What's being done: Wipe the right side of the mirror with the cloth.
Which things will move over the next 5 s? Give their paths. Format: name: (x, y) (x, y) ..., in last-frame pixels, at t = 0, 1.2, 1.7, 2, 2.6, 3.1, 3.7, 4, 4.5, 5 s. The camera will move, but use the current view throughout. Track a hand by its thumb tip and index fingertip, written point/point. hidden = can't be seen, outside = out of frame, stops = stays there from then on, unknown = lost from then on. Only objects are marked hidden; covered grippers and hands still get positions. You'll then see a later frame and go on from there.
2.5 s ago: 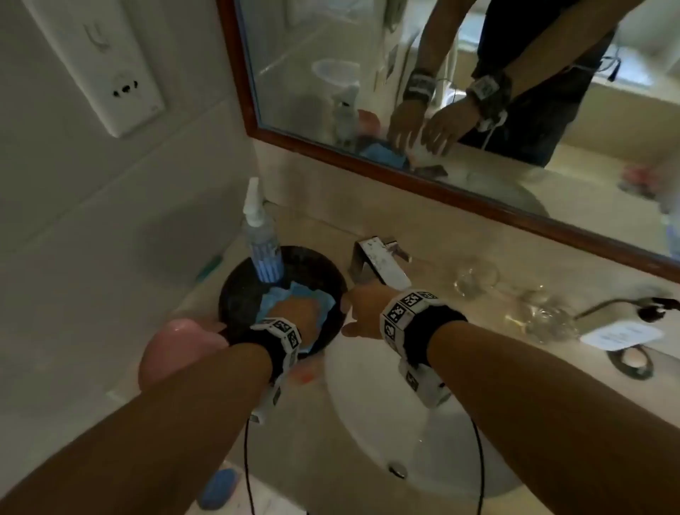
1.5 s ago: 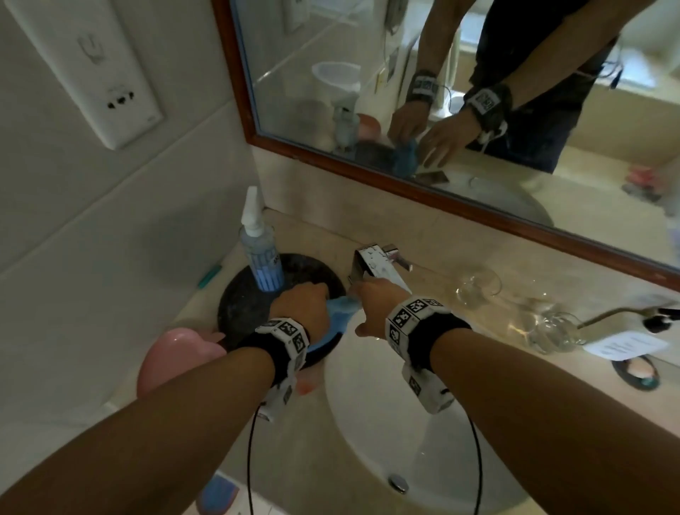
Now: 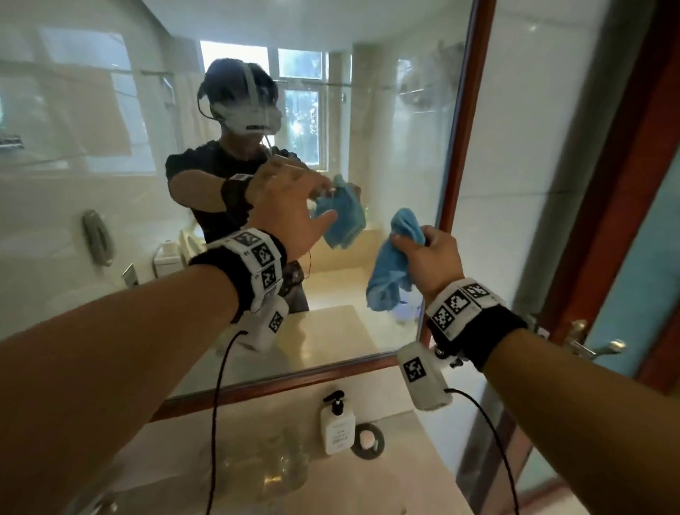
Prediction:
blue cloth: (393, 260) (425, 49) (424, 63) (423, 111) (422, 103) (421, 59) (405, 150) (407, 119) (408, 86) (403, 147)
left hand: (336, 214)/(327, 189) (373, 177)/(378, 100) (365, 171)/(375, 101) (365, 173)/(377, 100) (363, 174)/(376, 101) (363, 172)/(376, 100) (367, 166)/(374, 101) (362, 174)/(372, 100) (345, 170)/(349, 86) (342, 175)/(344, 93)
right hand: (390, 234)/(401, 246) (424, 35)/(424, 33) (408, 67)/(419, 57) (408, 113)/(416, 109) (405, 104)/(413, 95) (407, 57)/(417, 44) (394, 148)/(404, 145) (394, 115)/(403, 111) (389, 93)/(395, 63) (380, 167)/(386, 130)

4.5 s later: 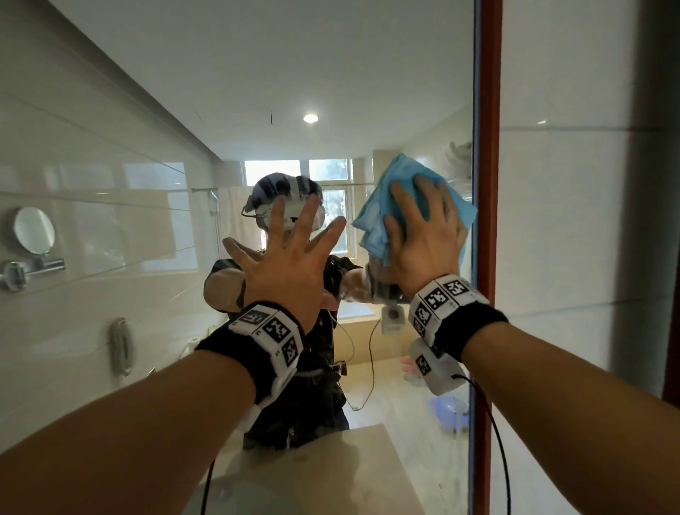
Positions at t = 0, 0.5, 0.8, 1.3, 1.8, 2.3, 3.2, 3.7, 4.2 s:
blue cloth: (412, 207) (414, 272) (413, 282) (391, 180) (377, 277) (381, 284) (434, 305) (436, 262) (437, 238)
left hand: (346, 303)/(342, 215) (342, 309)/(338, 222) (345, 312)/(335, 227) (335, 314)/(319, 222) (338, 310)/(321, 221) (335, 309)/(323, 220) (344, 316)/(326, 222) (346, 318)/(326, 223) (355, 327)/(347, 235)
right hand: (390, 217)/(395, 186) (388, 295)/(392, 255) (386, 306)/(390, 265) (360, 204)/(365, 156) (348, 303)/(337, 265) (356, 307)/(345, 269) (421, 324)/(418, 287) (419, 280)/(414, 241) (419, 257)/(416, 216)

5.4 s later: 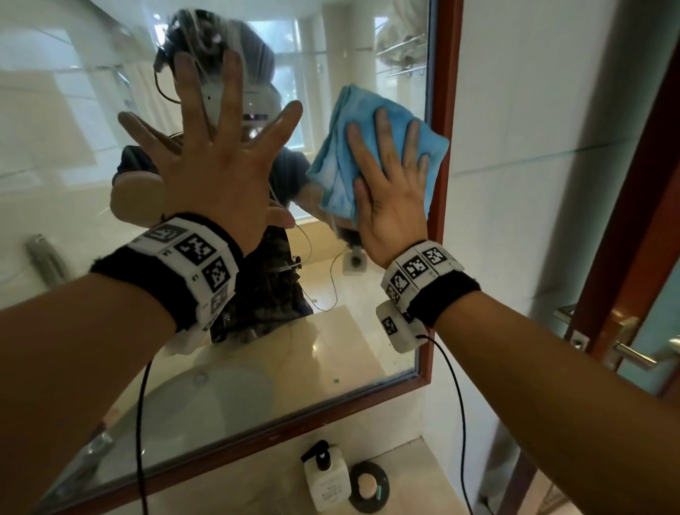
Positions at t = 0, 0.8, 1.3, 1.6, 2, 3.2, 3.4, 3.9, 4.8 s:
blue cloth: (380, 151) (378, 234) (378, 276) (377, 260) (379, 195) (379, 286) (367, 221) (359, 279) (380, 345)
left hand: (305, 220)/(294, 98) (301, 231)/(292, 123) (292, 279)/(297, 183) (293, 281)/(299, 183) (293, 284)/(299, 185) (291, 302)/(304, 216) (289, 301)/(304, 214) (286, 294)/(302, 218) (297, 310)/(305, 222)
right hand: (359, 176)/(359, 128) (367, 259)/(369, 224) (366, 301)/(376, 269) (373, 277)/(379, 247) (375, 216)/(378, 190) (380, 301)/(387, 297) (368, 225)/(375, 219) (356, 292)/(362, 282) (384, 350)/(389, 348)

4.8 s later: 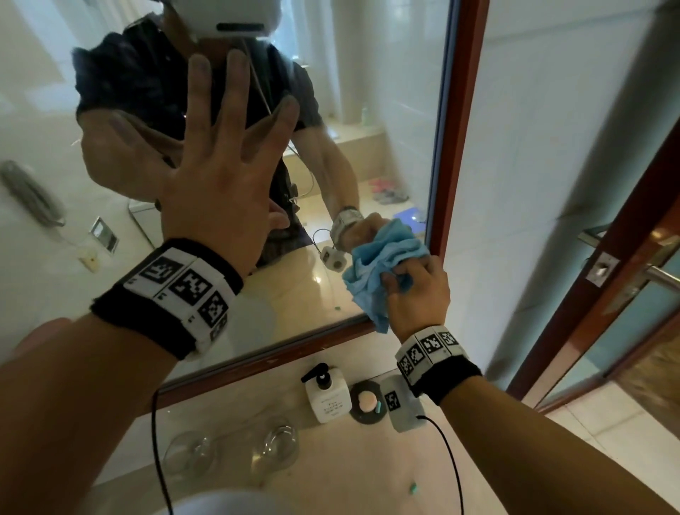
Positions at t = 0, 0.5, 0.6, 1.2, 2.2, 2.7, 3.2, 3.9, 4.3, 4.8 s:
blue cloth: (382, 269) (382, 227) (384, 252) (378, 286) (357, 283) (327, 289) (256, 311) (349, 288) (249, 318) (239, 322)
left hand: (284, 227)/(285, 106) (283, 227)/(285, 108) (284, 226)/(285, 110) (229, 242)/(200, 128) (183, 274)/(148, 163) (187, 261)/(144, 163) (182, 273)/(144, 167) (89, 280)/(30, 167) (92, 288)/(32, 175) (97, 288)/(41, 177)
right hand: (386, 274)/(392, 272) (382, 232)/(393, 237) (384, 255)/(393, 259) (378, 288)/(387, 282) (357, 283)/(367, 284) (326, 288)/(335, 286) (255, 316)/(265, 314) (348, 290)/(359, 290) (247, 322)/(266, 314) (239, 325)/(257, 317)

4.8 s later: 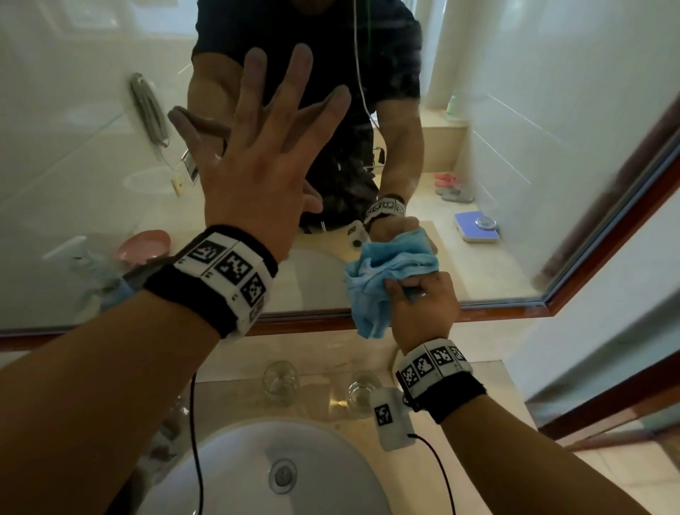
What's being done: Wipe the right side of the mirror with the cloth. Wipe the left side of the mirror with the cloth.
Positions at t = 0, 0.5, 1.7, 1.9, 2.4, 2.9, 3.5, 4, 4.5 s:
blue cloth: (388, 276) (429, 273) (348, 278) (393, 276) (358, 278) (246, 288) (350, 283) (284, 281) (218, 274)
left hand: (313, 210)/(336, 93) (300, 208)/(326, 88) (198, 228)/(209, 120) (203, 228)/(209, 119) (200, 227)/(207, 126) (198, 222)/(206, 128) (201, 230)/(207, 130) (204, 237)/(196, 149) (235, 307)/(230, 286)
right hand: (389, 279)/(405, 276) (431, 278)/(445, 277) (348, 280)/(363, 276) (393, 278)/(410, 278) (357, 281)/(375, 277) (242, 289)/(254, 284) (350, 288)/(363, 285) (282, 286)/(288, 283) (237, 305)/(228, 283)

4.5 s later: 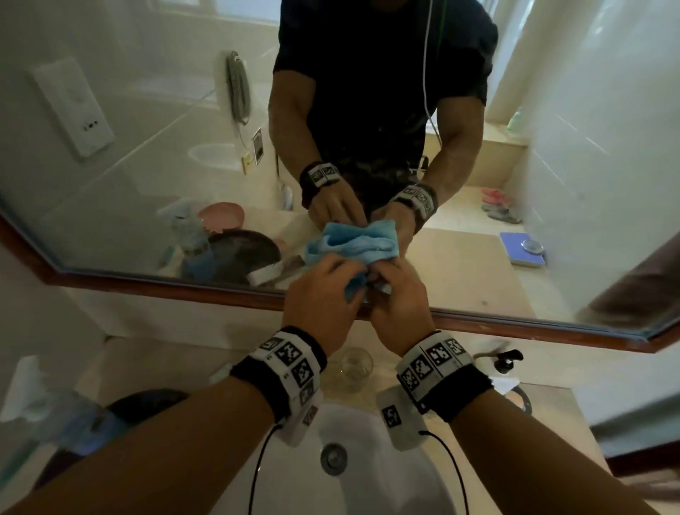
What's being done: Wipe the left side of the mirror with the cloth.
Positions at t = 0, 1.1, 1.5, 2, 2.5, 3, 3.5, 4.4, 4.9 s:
blue cloth: (353, 255) (350, 261) (351, 260) (286, 260) (262, 259) (259, 257) (195, 256) (134, 248) (116, 247)
left hand: (365, 288)/(363, 268) (379, 263)/(325, 249) (383, 265)/(323, 252) (302, 249)/(253, 255) (276, 246)/(231, 255) (274, 250)/(231, 258) (197, 241)/(173, 254) (132, 235)/(110, 245) (116, 239)/(93, 247)
right hand: (366, 287)/(362, 265) (408, 164)/(406, 48) (405, 161)/(407, 43) (421, 184)/(406, 45) (277, 178)/(272, 81) (237, 160)/(182, 84) (245, 160)/(178, 85) (55, 177)/(65, 107) (30, 167)/(46, 110)

